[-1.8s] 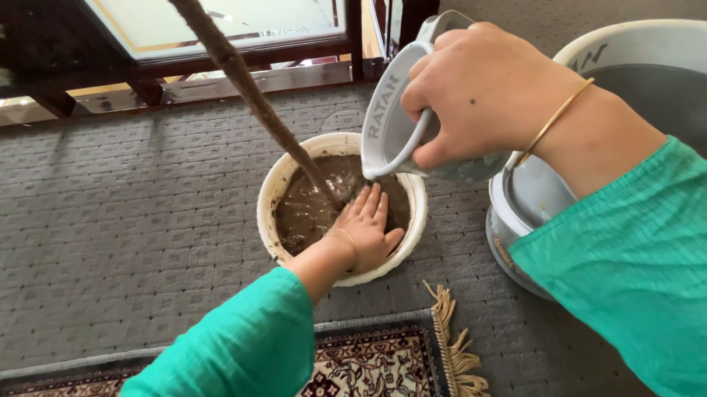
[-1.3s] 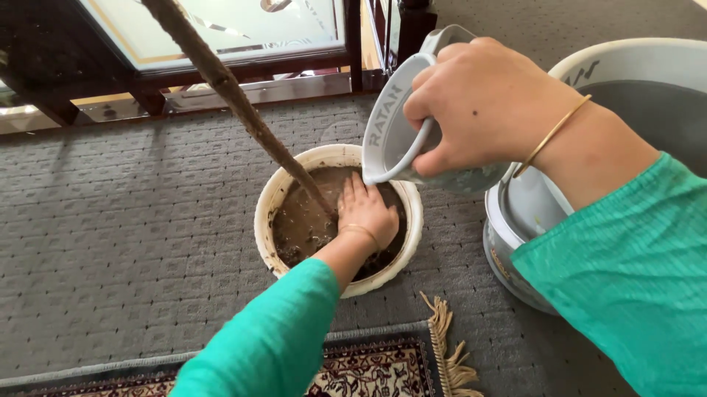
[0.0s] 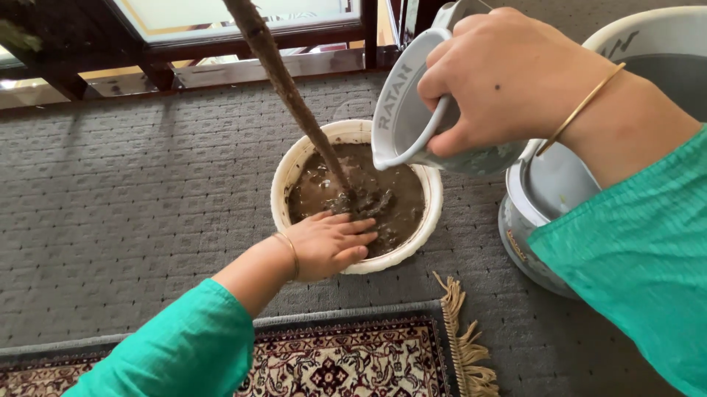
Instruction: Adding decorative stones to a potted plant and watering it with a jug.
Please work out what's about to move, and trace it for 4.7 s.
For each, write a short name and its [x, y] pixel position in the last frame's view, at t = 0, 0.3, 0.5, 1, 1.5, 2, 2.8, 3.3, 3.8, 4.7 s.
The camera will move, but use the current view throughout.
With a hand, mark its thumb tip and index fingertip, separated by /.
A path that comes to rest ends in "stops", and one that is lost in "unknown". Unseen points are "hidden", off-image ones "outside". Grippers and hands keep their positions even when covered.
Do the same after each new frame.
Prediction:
grey plastic jug: [440, 97] [434, 106] [437, 106] [442, 103] [450, 101] [455, 102] [422, 91] [414, 80] [409, 82] [401, 66]
left hand: [361, 251]/[372, 234] [311, 213]/[313, 215] [320, 224]/[308, 189] [378, 291]/[307, 277] [410, 258]/[377, 236] [407, 212]/[394, 202] [385, 148]/[381, 146] [397, 140]/[386, 141] [385, 130]/[386, 135] [382, 126]/[390, 126]
right hand: [439, 143]/[454, 112] [436, 145]/[440, 109] [440, 147]/[443, 109] [444, 151]/[446, 105] [451, 145]/[457, 103] [453, 149]/[461, 114] [452, 152]/[442, 119] [448, 150]/[434, 115] [450, 154]/[434, 118] [438, 117]/[425, 109]

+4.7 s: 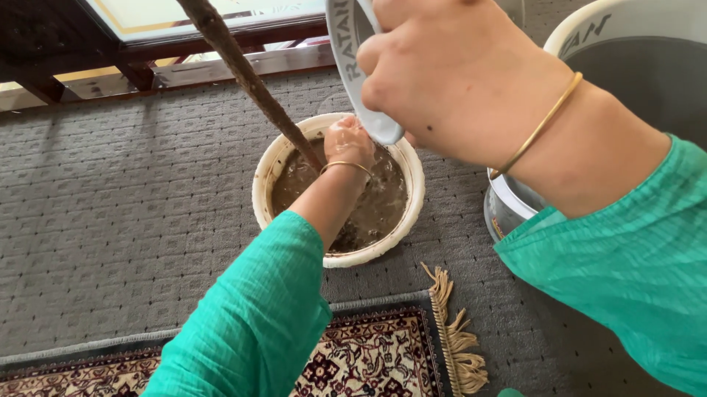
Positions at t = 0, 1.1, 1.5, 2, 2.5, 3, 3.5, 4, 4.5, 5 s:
grey plastic jug: [367, 61] [437, 50] [586, 58] outside [677, 220] [681, 225] [688, 226] [690, 226] [687, 229] outside
large grey plastic bucket: [613, 121] [613, 121] [613, 121] [613, 121] outside outside outside outside outside [644, 134]
left hand: [366, 122]/[373, 121] [361, 116]/[365, 121] [382, 131]/[376, 131] [635, 106]/[608, 121] [641, 155]/[643, 151] [640, 169]/[636, 170] [643, 170]/[642, 172] [644, 167]/[644, 171] [652, 163]/[648, 165] [671, 168]/[666, 169]
right hand: [408, 111]/[394, 104] [466, 104]/[475, 56] [649, 33]/[648, 21] outside outside outside outside outside outside [701, 298]/[706, 298]

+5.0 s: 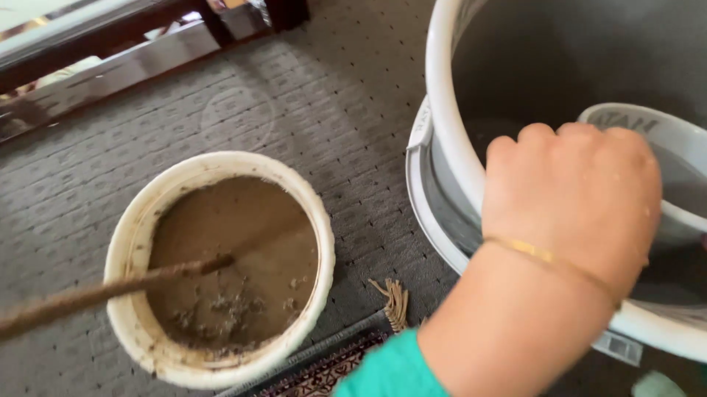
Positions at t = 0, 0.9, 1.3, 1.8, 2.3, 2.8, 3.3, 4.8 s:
grey plastic jug: [663, 165] [589, 245] [563, 248] [548, 258] [505, 227] stops
large grey plastic bucket: [574, 143] [699, 19] outside [677, 52] [666, 51] [581, 167] stops
left hand: [617, 195]/[610, 193] [616, 106]/[599, 102] [649, 73]/[627, 71] [614, 124]/[593, 141] [567, 94]/[555, 90] [473, 139]/[474, 156] [485, 203]/[469, 201] [671, 33]/[643, 23]
right hand: [649, 251]/[654, 250] outside outside outside outside [561, 103]/[565, 117] [482, 178]/[476, 180] [585, 9]/[627, 21]

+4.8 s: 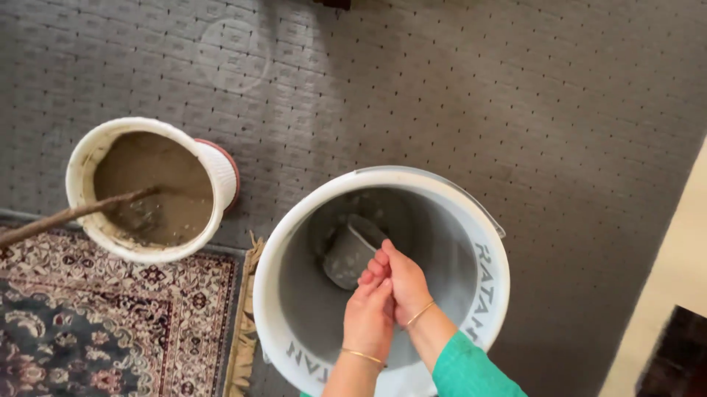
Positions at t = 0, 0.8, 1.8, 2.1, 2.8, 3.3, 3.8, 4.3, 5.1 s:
large grey plastic bucket: [381, 281] [381, 281] [381, 281] [381, 281] [384, 257] [328, 322] outside outside outside
left hand: [383, 284]/[390, 268] [364, 327]/[369, 278] [346, 332]/[354, 300] [365, 326]/[339, 302] [313, 351]/[296, 348] outside outside outside outside
right hand: [387, 241]/[386, 263] [394, 258]/[403, 231] [392, 326]/[391, 312] [408, 354]/[407, 331] [475, 305]/[482, 296] [421, 353]/[425, 343] outside outside outside

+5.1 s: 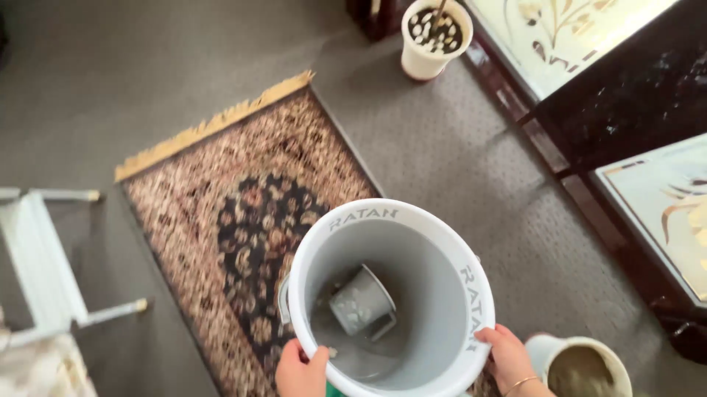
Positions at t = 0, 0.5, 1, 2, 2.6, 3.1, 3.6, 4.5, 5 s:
large grey plastic bucket: [390, 298] [441, 163] [515, 145] [469, 50] stops
handful of white and yellow pebbles: hidden hidden [446, 17] [446, 17] [446, 17] [445, 12] [446, 18] [435, 20] [429, 21]
left hand: [327, 350]/[312, 343] [394, 150]/[381, 147] [473, 108]/[466, 102] [421, 31]/[432, 14] [430, 5]/outside [436, 14]/[441, 11] [443, 10]/[452, 7] [443, 12]/[451, 13] [433, 11]/[435, 4]
right hand: [479, 334]/[474, 325] [493, 218]/[489, 219] [522, 206]/[520, 211] [446, 39]/[459, 39] [445, 42]/[460, 36] [460, 22]/[463, 13] [456, 15]/[460, 14] [453, 17]/[455, 17] [445, 24]/[447, 23]

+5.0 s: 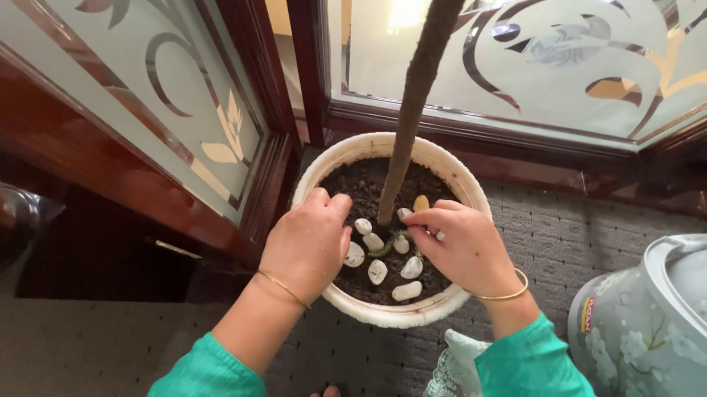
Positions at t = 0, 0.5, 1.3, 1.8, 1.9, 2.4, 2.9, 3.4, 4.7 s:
handful of white and yellow pebbles: [349, 240] [365, 236] [360, 239] [334, 237] [344, 247] [351, 259] [342, 236] hidden [339, 254]
handful of white pebbles: [400, 243] [406, 250] [380, 246] [379, 247] [377, 247] [397, 242] [447, 215] [413, 227] [412, 252]
left hand: [349, 230]/[343, 213] [366, 246]/[355, 229] [363, 247]/[353, 236] [348, 236]/[339, 226] [357, 249]/[353, 229] [340, 259]/[343, 248] [342, 243]/[334, 227] [333, 242]/[331, 238] [358, 235]/[353, 228]
right hand: [410, 235]/[406, 222] [399, 255]/[409, 241] [383, 257]/[377, 238] [377, 259]/[380, 243] [377, 262]/[383, 241] [393, 250]/[395, 239] [434, 204]/[428, 199] [405, 232]/[413, 217] [404, 261]/[414, 247]

